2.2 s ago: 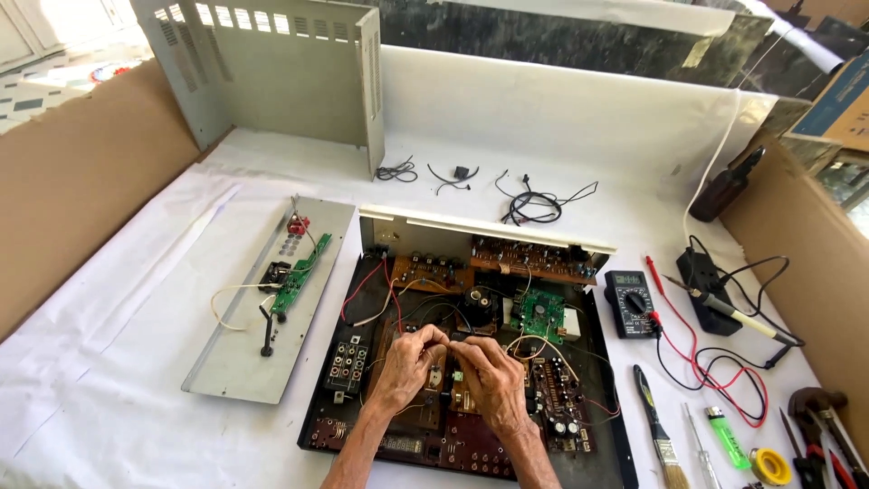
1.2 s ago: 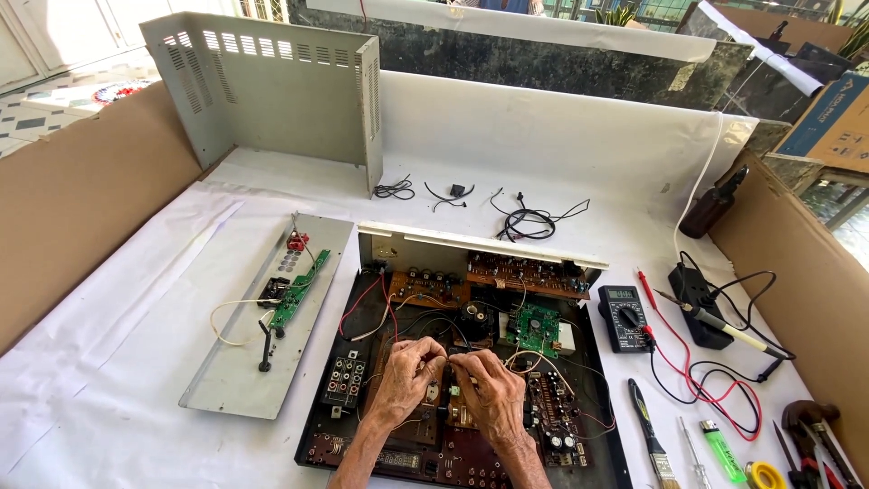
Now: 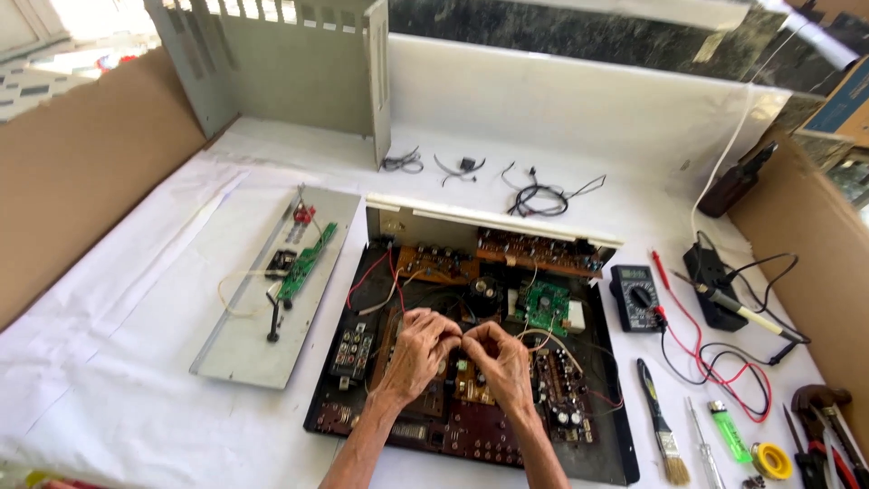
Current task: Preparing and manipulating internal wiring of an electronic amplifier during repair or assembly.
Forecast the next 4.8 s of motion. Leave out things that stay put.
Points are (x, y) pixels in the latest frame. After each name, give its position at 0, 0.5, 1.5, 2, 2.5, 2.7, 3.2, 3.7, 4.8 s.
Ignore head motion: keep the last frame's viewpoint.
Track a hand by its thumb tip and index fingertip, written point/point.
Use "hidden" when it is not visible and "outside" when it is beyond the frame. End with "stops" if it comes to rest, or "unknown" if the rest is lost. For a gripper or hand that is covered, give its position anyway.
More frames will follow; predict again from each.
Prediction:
cream insulated cable: (539, 331) (537, 334) (507, 298) (517, 302) (514, 292) (522, 294) (526, 297) (523, 304) (522, 305)
thin dark wire: (600, 352) (600, 352) (592, 326) (587, 336) (584, 350) (591, 351) (597, 353) stops
left hand: (460, 341)/(457, 340) (459, 336)/(455, 340) (445, 238)/(450, 243) (455, 235)/(457, 241) (456, 237)/(457, 245) (463, 240)/(463, 249) (469, 248)/(467, 255) (462, 258)/(467, 266) (459, 266)/(458, 268)
right hand: (468, 341)/(468, 347) (469, 340)/(466, 344) (603, 322)/(604, 310) (578, 336)/(578, 325) (574, 341)/(576, 339) (583, 340)/(588, 340) stops

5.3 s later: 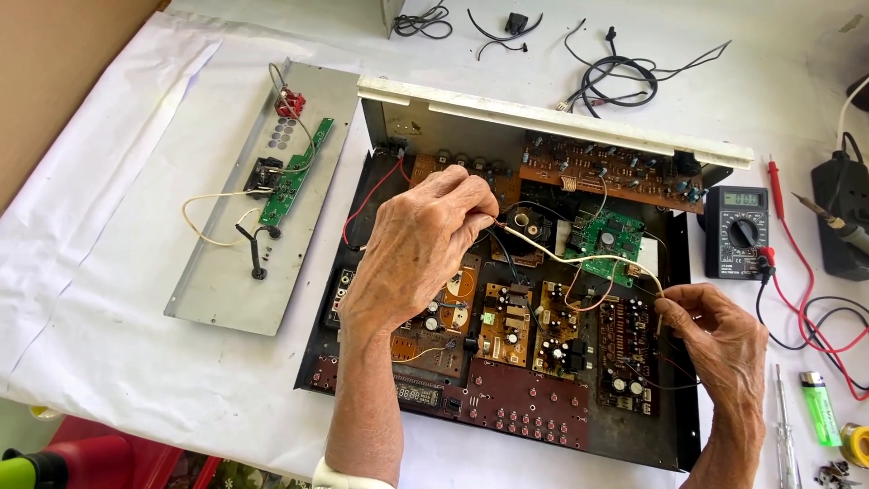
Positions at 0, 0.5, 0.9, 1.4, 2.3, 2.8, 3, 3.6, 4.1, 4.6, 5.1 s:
thin dark wire: (664, 304) (662, 304) (661, 301) (671, 305) (691, 301) (701, 305) (701, 305) (700, 307) (686, 306) (738, 320) (727, 312)
left hand: (489, 211)/(484, 219) (491, 217)/(488, 219) (498, 221)/(494, 221) (503, 216)/(512, 208) (521, 228)/(519, 227) (518, 228)/(518, 226) (518, 229)/(519, 225) (508, 228)/(519, 224) (500, 210)/(515, 214) (476, 202)/(489, 202) (479, 197)/(484, 190)
right hand: (659, 301)/(660, 299) (661, 300)/(661, 300) (658, 300)/(659, 297) (657, 300)/(656, 296) (659, 299)/(656, 298) (658, 300)/(657, 298) (659, 301)/(657, 297) (659, 299)/(658, 296) (658, 298)/(660, 296) (722, 292)/(722, 289) (683, 305)/(679, 306)

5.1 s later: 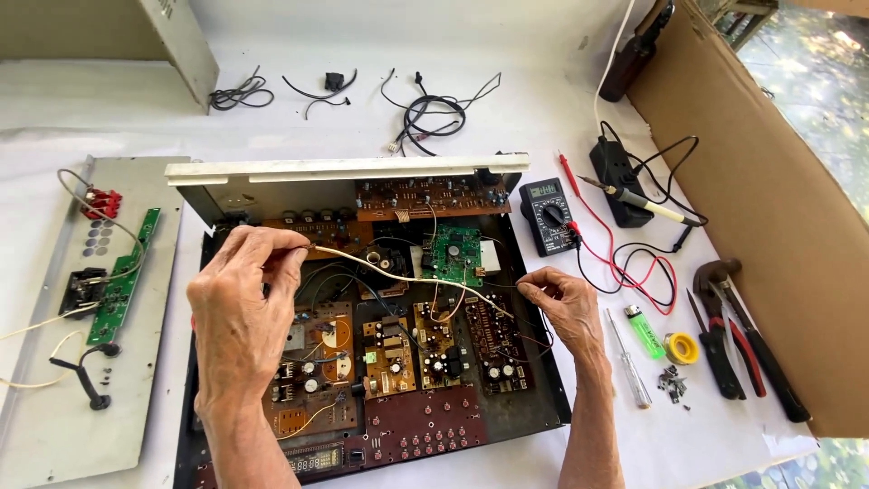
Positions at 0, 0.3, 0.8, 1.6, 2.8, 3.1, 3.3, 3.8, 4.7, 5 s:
thin dark wire: (521, 287) (519, 287) (536, 321) stops
left hand: (301, 252)/(303, 245) (294, 257)/(301, 250) (301, 259)/(305, 252) (306, 257)/(311, 252) (328, 245)/(325, 242) (321, 250)/(327, 249) (322, 251)/(330, 254) (329, 243)/(324, 241) (334, 245)/(332, 241) (320, 252)/(331, 254)
right hand: (520, 286)/(518, 287) (520, 283)/(519, 287) (518, 274)/(507, 238) (482, 268)/(475, 222) (453, 292)/(450, 221) (464, 297)/(445, 226) (466, 302)/(447, 229) (493, 287)/(472, 215) (500, 266)/(496, 228) (503, 273)/(496, 236)

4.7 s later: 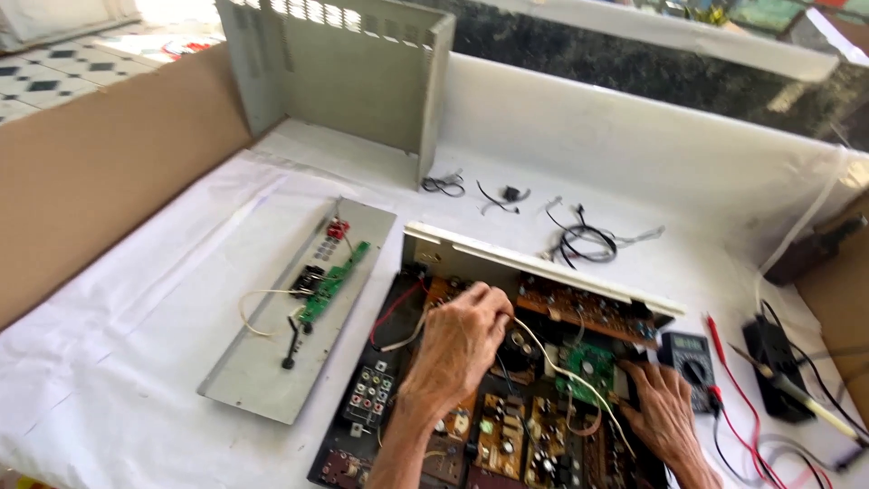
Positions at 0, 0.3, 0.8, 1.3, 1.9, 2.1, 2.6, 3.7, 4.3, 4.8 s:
thin dark wire: (680, 460) (680, 460) (680, 460) (680, 460) (680, 460) (680, 460) (680, 460) (680, 460) (666, 400) (652, 391)
right hand: (617, 402)/(622, 363) (619, 410)/(622, 371) (614, 412)/(624, 371) (619, 419)/(626, 373) (611, 399)/(615, 353) (595, 402)/(599, 345) (575, 406)/(581, 336) (626, 388)/(623, 359) (632, 402)/(637, 394) (625, 400)/(629, 390)

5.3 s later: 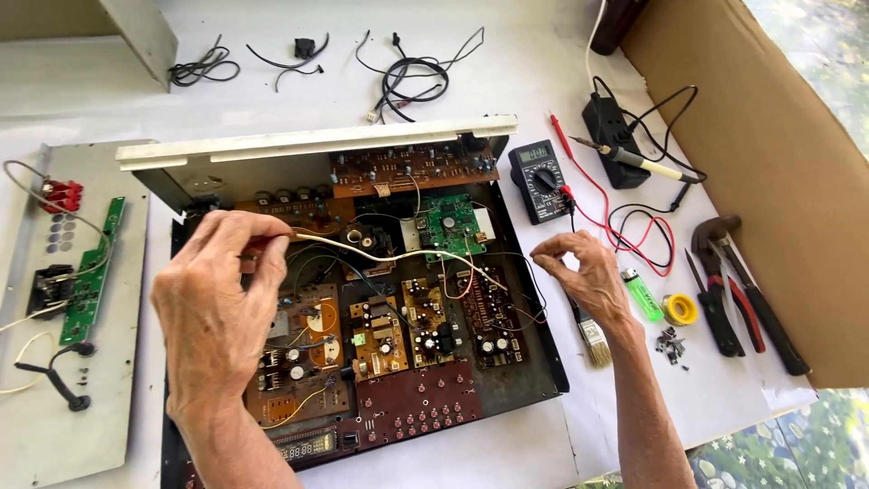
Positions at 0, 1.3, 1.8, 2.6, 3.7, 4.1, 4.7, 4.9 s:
cream insulated cable: (405, 255) (401, 256) (454, 279) (450, 273) (351, 284) (438, 266) (438, 279) (435, 278)
thin dark wire: (528, 258) (488, 261) (506, 290) (511, 283) (488, 293) (484, 291) (476, 290) (474, 290)
left hand: (284, 241)/(284, 230) (283, 244)/(289, 234) (293, 250)/(310, 245) (299, 246)/(308, 245) (298, 242)/(300, 247) stops
right hand: (534, 260)/(533, 257) (486, 268)/(480, 258) (325, 258)/(314, 250) (315, 245)/(320, 251) (322, 240)/(318, 252) (318, 250)/(319, 244) (324, 240)/(324, 236) (325, 239)/(322, 238)

